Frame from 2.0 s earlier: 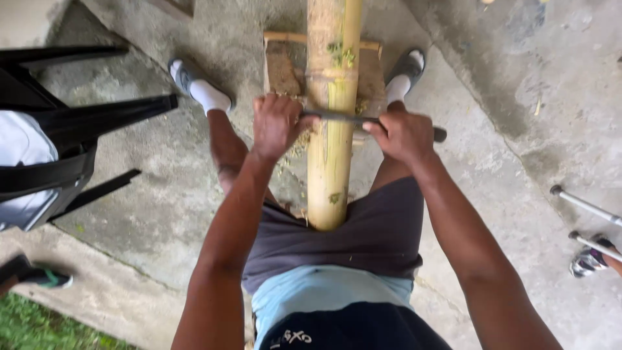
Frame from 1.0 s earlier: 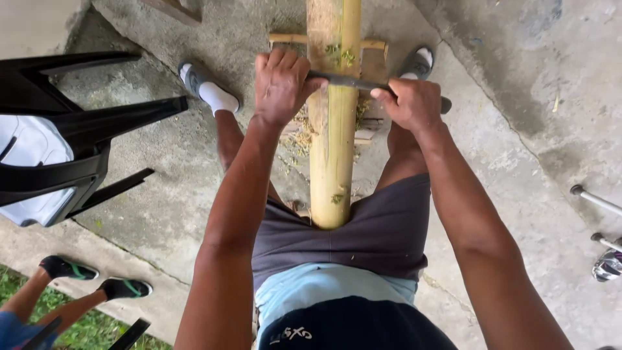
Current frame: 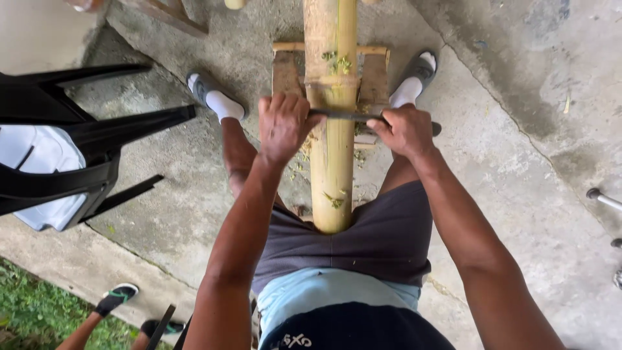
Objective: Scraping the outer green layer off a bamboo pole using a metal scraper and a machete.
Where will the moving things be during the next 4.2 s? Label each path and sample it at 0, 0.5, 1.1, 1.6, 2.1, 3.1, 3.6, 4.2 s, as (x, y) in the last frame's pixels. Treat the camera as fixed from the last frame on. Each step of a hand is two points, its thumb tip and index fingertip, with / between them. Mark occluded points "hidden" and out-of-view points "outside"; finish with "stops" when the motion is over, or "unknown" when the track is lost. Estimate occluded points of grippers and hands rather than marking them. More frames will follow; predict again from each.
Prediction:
dark-bladed machete: (354, 116) (353, 106) (353, 108) (350, 105) (348, 141) (356, 160) (354, 138) (346, 144)
left hand: (326, 117)/(301, 117) (323, 109)/(299, 111) (318, 107)/(294, 110) (309, 107)/(291, 102) (309, 146)/(291, 143) (319, 165)/(300, 161) (316, 143)/(298, 138) (308, 151)/(292, 148)
right hand: (367, 123)/(392, 128) (367, 113)/(395, 121) (366, 113)/(390, 122) (362, 109)/(390, 123) (360, 145)/(385, 157) (369, 167)/(393, 175) (366, 145)/(392, 154) (356, 151)/(385, 162)

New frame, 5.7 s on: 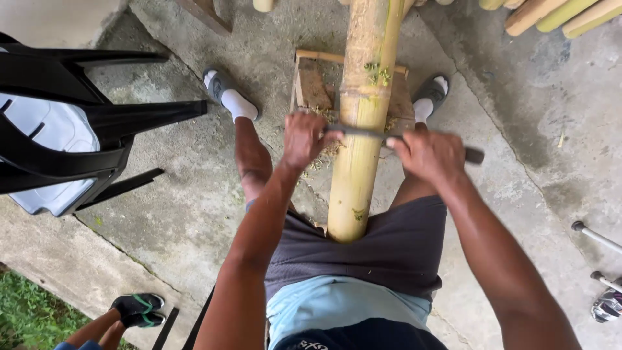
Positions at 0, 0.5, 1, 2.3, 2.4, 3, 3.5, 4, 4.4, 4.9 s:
dark-bladed machete: (377, 135) (368, 158) (377, 121) (380, 126) (374, 154) (373, 107) (363, 214) (376, 107) (364, 211) (378, 107)
left hand: (340, 135)/(320, 132) (332, 161)/(311, 156) (342, 124)/(321, 120) (352, 124)/(328, 121) (344, 153)/(321, 153) (340, 108)/(315, 105) (335, 216)/(318, 213) (350, 106)/(325, 99) (338, 215)/(320, 213) (357, 109)/(331, 103)
right hand: (391, 141)/(414, 153) (377, 162)/(399, 173) (391, 129)/(414, 138) (392, 133)/(413, 144) (386, 160)/(406, 171) (386, 117)/(410, 132) (377, 215)/(396, 219) (388, 113)/(410, 123) (379, 213)/(398, 215) (391, 115)/(414, 123)

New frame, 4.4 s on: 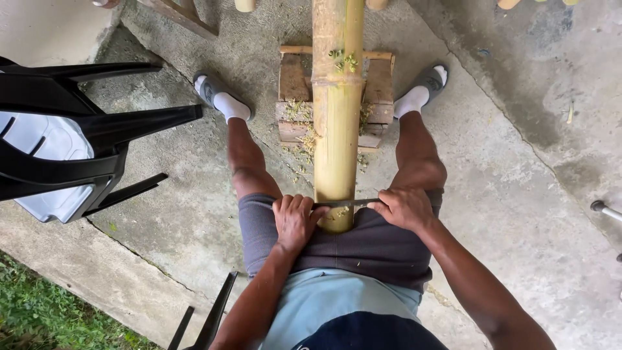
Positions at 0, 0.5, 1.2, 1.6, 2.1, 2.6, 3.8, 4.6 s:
dark-bladed machete: (354, 202) (358, 96) (352, 102) (352, 180) (346, 89) (346, 211) (357, 131) (358, 164)
left hand: (327, 208)/(310, 207) (333, 99)/(308, 95) (319, 107)/(300, 105) (323, 182)/(304, 181) (317, 98)/(301, 91) (317, 208)/(301, 204) (332, 129)/(311, 130) (329, 168)/(311, 166)
right hand: (370, 204)/(390, 205) (373, 103)/(398, 110) (367, 109)/(392, 117) (368, 185)/(391, 195) (360, 95)/(390, 104) (360, 210)/(384, 218) (374, 133)/(395, 142) (374, 167)/(395, 173)

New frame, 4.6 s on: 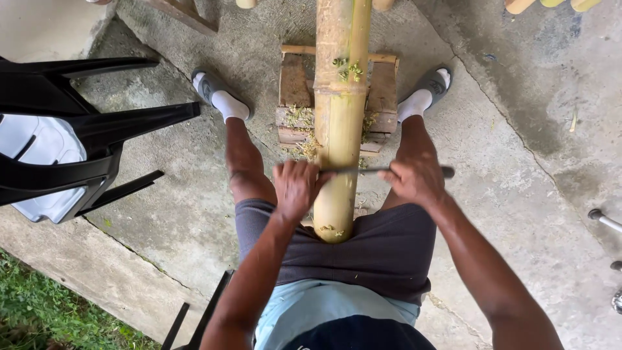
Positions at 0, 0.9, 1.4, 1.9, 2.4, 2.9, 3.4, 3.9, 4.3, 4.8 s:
dark-bladed machete: (363, 171) (355, 138) (352, 143) (353, 106) (353, 96) (351, 120) (353, 129) (355, 106) (355, 133) (353, 164)
left hand: (333, 176)/(315, 173) (297, 132)/(291, 138) (300, 132)/(289, 144) (302, 103)/(287, 112) (312, 97)/(291, 98) (309, 104)/(289, 118) (304, 107)/(292, 124) (304, 87)/(290, 104) (306, 115)/(293, 127) (306, 142)/(291, 160)
right hand: (378, 175)/(399, 181) (389, 125)/(407, 134) (392, 131)/(408, 141) (392, 99)/(408, 113) (397, 80)/(406, 93) (397, 107)/(401, 113) (401, 116)/(407, 126) (399, 109)/(403, 106) (398, 126)/(404, 129) (392, 147)/(398, 154)

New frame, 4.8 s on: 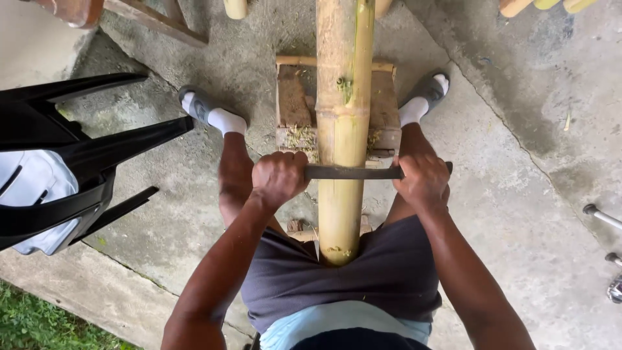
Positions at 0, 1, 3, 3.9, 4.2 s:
dark-bladed machete: (356, 173) (359, 172) outside (362, 30) outside
right hand: (396, 154)/(401, 162) (400, 149)/(408, 163) (384, 8)/outside (377, 39)/(408, 49) (389, 7)/(407, 5)

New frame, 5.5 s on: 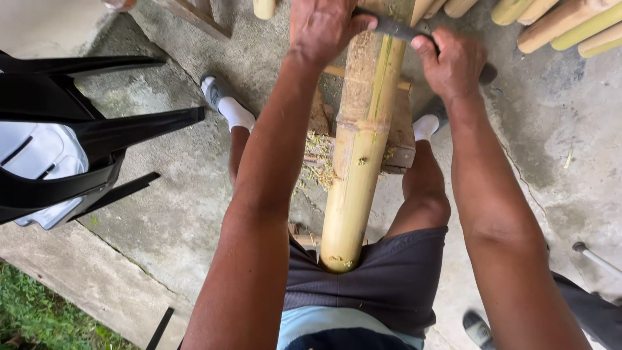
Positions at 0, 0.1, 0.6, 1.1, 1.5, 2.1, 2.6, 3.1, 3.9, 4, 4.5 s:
dark-bladed machete: (395, 28) (395, 37) (378, 134) (393, 20) (374, 129) (395, 7) (377, 145) (392, 11) (385, 96) (397, 50) (383, 125)
left hand: (376, 27)/(352, 17) (376, 32)/(351, 21) (359, 132)/(330, 127) unknown
right hand: (415, 42)/(437, 53) (412, 48)/(436, 60) (393, 136)/(416, 146) (413, 36)/(435, 47) (389, 134)/(412, 144) (417, 27)/(440, 38) (389, 144)/(413, 152) (411, 29)/(435, 37) (399, 111)/(429, 124) (413, 55)/(439, 66) (395, 129)/(420, 139)

